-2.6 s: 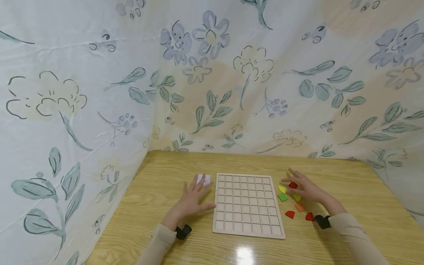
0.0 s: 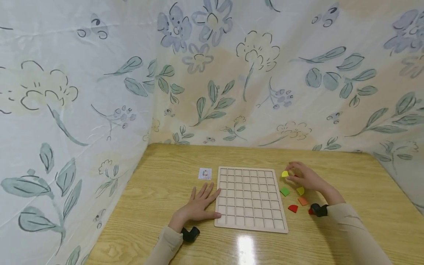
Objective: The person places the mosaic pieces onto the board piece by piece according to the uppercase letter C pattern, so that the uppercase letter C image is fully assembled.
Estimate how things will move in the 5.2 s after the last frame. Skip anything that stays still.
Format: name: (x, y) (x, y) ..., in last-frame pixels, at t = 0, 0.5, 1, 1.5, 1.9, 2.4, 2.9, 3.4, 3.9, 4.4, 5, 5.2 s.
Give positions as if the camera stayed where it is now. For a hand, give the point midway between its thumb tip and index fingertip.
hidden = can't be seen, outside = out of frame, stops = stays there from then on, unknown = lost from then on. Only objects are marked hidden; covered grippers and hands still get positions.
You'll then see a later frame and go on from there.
yellow quarter-circle mosaic piece: (285, 174) (279, 171) (268, 171) (257, 172) (251, 173) (245, 175) (241, 178) stops
right hand: (289, 176) (284, 173) (272, 173) (261, 174) (254, 175) (248, 177) (245, 179) (243, 179) (243, 179) (245, 179) (252, 176) (257, 175)

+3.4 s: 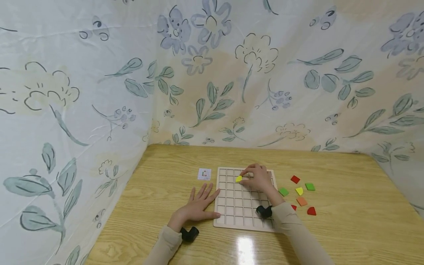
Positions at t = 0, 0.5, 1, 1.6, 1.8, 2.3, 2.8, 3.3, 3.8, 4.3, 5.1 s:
right hand: (242, 180) (242, 180) (244, 180) (251, 177) (256, 176) (268, 176) (279, 177) (292, 176) (298, 178) stops

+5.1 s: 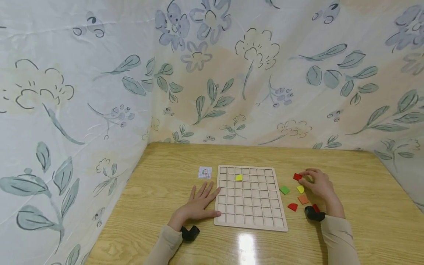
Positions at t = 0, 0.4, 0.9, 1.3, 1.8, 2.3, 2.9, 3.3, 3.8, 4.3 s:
red square mosaic piece: (297, 177) (297, 176) (291, 174) (281, 173) (274, 171) (265, 173) (253, 175) (248, 177) stops
right hand: (302, 178) (302, 177) (295, 175) (286, 174) (278, 173) (269, 174) (257, 177) (252, 178) stops

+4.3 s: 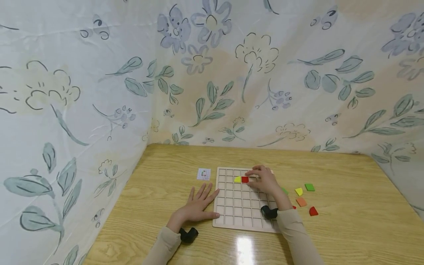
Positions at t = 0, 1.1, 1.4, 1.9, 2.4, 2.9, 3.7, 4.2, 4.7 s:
right hand: (249, 180) (260, 181) (267, 181) (279, 183) (290, 185) (298, 190) stops

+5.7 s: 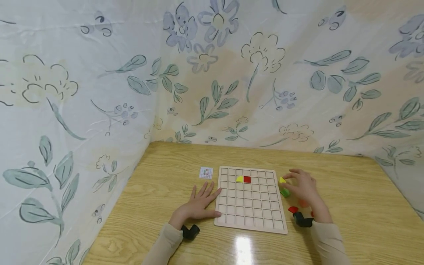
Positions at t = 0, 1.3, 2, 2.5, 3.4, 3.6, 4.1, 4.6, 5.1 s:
yellow quarter-circle mosaic piece: (282, 180) (259, 179) stops
right hand: (285, 182) (261, 181) (257, 181) (258, 181) (276, 183) (282, 185) (289, 192) stops

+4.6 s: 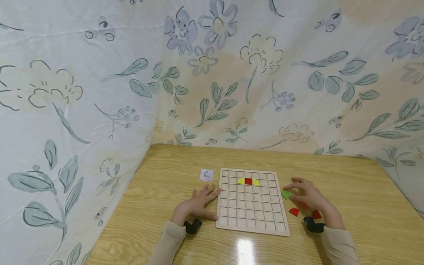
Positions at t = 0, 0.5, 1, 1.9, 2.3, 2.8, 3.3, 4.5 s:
green square mosaic piece: (286, 194) (287, 193) (285, 190) (274, 192) (267, 191) (258, 190) (249, 188) (241, 188)
right hand: (289, 194) (290, 194) (291, 192) (278, 195) (272, 194) (263, 192) (253, 190) (244, 189)

